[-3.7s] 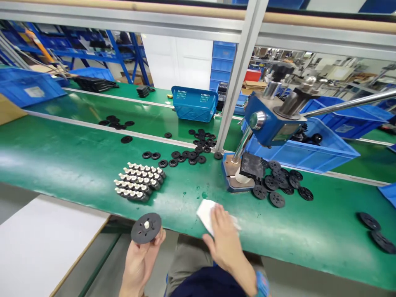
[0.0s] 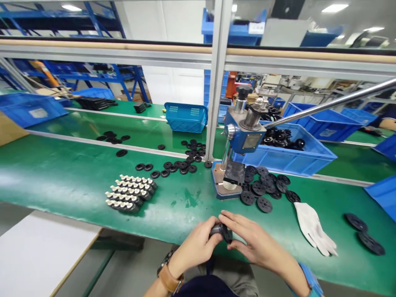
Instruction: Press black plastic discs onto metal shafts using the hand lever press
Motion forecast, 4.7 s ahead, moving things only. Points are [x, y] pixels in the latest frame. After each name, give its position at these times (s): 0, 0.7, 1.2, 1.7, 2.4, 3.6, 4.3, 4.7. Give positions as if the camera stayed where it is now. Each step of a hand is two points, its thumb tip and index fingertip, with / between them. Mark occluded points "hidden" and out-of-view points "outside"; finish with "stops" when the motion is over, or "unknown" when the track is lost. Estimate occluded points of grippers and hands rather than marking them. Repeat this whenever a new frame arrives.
metal shaft with black disc fitted: [223, 232] [190, 219] [189, 219] [216, 228] [227, 233] [229, 241] [228, 252] [226, 254]
small black ring disc: [192, 168] [192, 168] [195, 177] [227, 226] [233, 234] [238, 241] [231, 255] [229, 256]
left hand: [220, 235]/[222, 232] [191, 221]/[193, 213] [191, 221]/[192, 213] [220, 230]/[220, 221] [231, 243]/[230, 230] [229, 255]/[229, 241] [238, 278]/[233, 249] [235, 279]/[228, 245]
right hand: [230, 245]/[217, 218] [197, 188]/[197, 180] [192, 179]/[192, 173] [224, 225]/[220, 213] [223, 244]/[230, 211] [227, 255]/[237, 215] [227, 279]/[227, 233] [225, 282]/[225, 235]

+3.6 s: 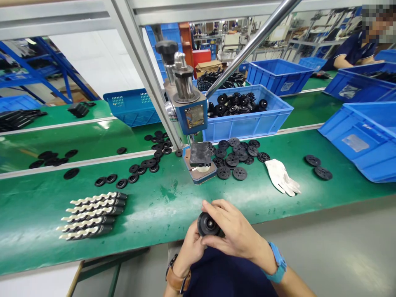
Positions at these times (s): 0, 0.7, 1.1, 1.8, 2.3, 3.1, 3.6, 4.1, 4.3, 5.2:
metal shaft with black disc fitted: [206, 224] [206, 236] [205, 237] [205, 239] [206, 239] [211, 235] [221, 229] [220, 227] [218, 229] [211, 234]
small black ring disc: [210, 224] [210, 236] [209, 237] [210, 239] [210, 240] [215, 234] [227, 227] [226, 226] [224, 229] [215, 234]
left hand: [210, 235]/[212, 220] [219, 253]/[216, 226] [218, 254]/[212, 224] [222, 254]/[218, 225] [221, 260]/[217, 225] [217, 241]/[215, 234] [216, 236]/[218, 236] [216, 235]/[217, 238] stops
right hand: [202, 241]/[202, 202] [204, 264]/[196, 222] [203, 267]/[196, 224] [201, 268]/[199, 224] [202, 267]/[200, 224] [224, 256]/[211, 207] [228, 207]/[203, 209] [225, 208]/[203, 207] [219, 211]/[200, 209] [207, 266]/[201, 216]

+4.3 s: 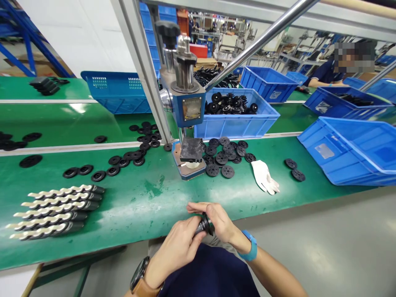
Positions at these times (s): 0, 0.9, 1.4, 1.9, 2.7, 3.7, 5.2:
metal shaft with black disc fitted: [204, 224] [197, 229] [198, 230] [199, 231] [196, 225] [196, 224] [208, 226]
small black ring disc: [210, 224] [201, 229] [202, 229] [203, 230] [207, 222] [207, 218] [214, 224]
left hand: [201, 231]/[203, 231] [204, 229]/[203, 231] [203, 229]/[204, 228] [203, 230]/[201, 234] [199, 227]/[196, 218] [199, 228]/[200, 220] [208, 233]/[209, 224]
right hand: [207, 207]/[187, 204] [192, 261]/[189, 211] [193, 260]/[190, 210] [193, 257]/[189, 216] [202, 247]/[197, 210] [205, 220]/[193, 206] [217, 201]/[192, 204]

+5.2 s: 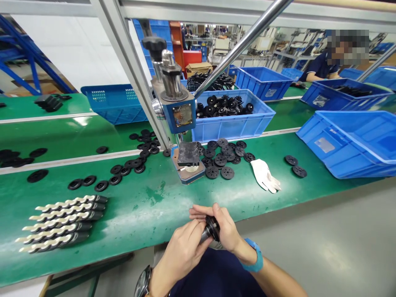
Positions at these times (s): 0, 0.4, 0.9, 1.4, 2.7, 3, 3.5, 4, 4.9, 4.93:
metal shaft with black disc fitted: [209, 229] [208, 232] [183, 171] [185, 151] [187, 153] [185, 153] [187, 152] [180, 179] [237, 129] [241, 116]
small black ring disc: [215, 228] [214, 230] [194, 172] [188, 160] [190, 161] [187, 161] [190, 158] [183, 179] [241, 134] [245, 123]
press lever with red knob: [246, 43] [246, 43] [246, 43] [246, 43] [243, 128] [243, 131] [245, 127] [264, 19] stops
left hand: [209, 236]/[210, 228] [208, 236]/[211, 226] [186, 173]/[182, 170] [188, 144]/[188, 147] [188, 146]/[190, 146] [190, 141]/[191, 141] [187, 141]/[190, 142] [166, 169]/[179, 166] [185, 198]/[195, 199] [184, 199]/[195, 200]
right hand: [216, 204]/[192, 208] [212, 205]/[192, 212] [236, 190]/[213, 188] [253, 158]/[241, 148] [308, 131]/[284, 155] [299, 142]/[279, 161] [303, 140]/[278, 161] [203, 174]/[199, 152] [245, 118]/[234, 130] [251, 107]/[238, 120]

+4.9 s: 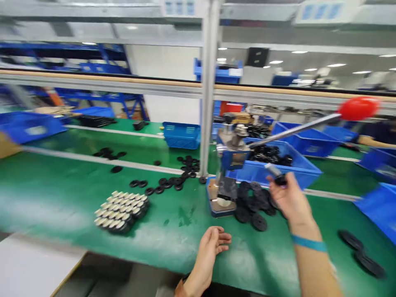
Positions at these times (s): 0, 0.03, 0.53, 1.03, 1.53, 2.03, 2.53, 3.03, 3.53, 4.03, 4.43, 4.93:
metal shaft with black disc fitted: [277, 175] [283, 165] hidden hidden hidden hidden hidden hidden hidden hidden hidden hidden
small black ring disc: [282, 181] [286, 171] hidden hidden hidden hidden hidden hidden hidden hidden hidden hidden
metal shaft with white tip: hidden hidden hidden hidden hidden hidden [214, 246] [224, 242] [229, 255] [230, 256] [231, 258] [227, 253]
left hand: [218, 225]/[224, 231] [217, 226]/[223, 232] [137, 211]/[134, 208] [142, 223]/[144, 222] [138, 222]/[141, 222] [148, 220]/[148, 221] [214, 233]/[213, 239] [226, 247]/[228, 246] [229, 261]/[230, 258] [229, 262]/[230, 258] [230, 263]/[231, 262] [228, 256]/[229, 261]
right hand: [287, 168]/[274, 175] [293, 160]/[279, 167] [257, 220]/[253, 217] [239, 248]/[233, 247] [211, 252]/[204, 257] [212, 256]/[204, 260] [209, 255]/[210, 232] [220, 259]/[225, 230] [233, 256]/[229, 248] [233, 261]/[229, 250] [234, 261]/[230, 255] [232, 256]/[226, 249]

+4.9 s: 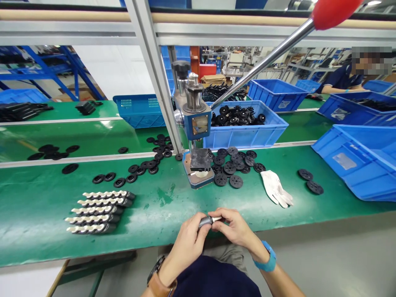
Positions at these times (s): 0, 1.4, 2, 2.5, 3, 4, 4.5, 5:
metal shaft with white tip: [207, 221] [201, 222] [203, 226] [205, 227] [209, 230] [206, 235] [207, 232] [203, 234]
black perforated plastic disc: [236, 181] [226, 199] [211, 207] [214, 212] [220, 220] stops
left hand: [209, 223]/[211, 226] [203, 212]/[207, 221] [204, 214]/[209, 224] [209, 218]/[212, 229] [213, 223]/[212, 235] [213, 229]/[210, 241] [210, 225]/[209, 239] [213, 236]/[207, 231]
right hand: [211, 223]/[206, 218] [224, 199]/[220, 196] [216, 215]/[208, 203] [223, 222]/[213, 210] [229, 229]/[224, 224] [224, 240]/[213, 214] [223, 244]/[214, 216] [224, 237]/[214, 212]

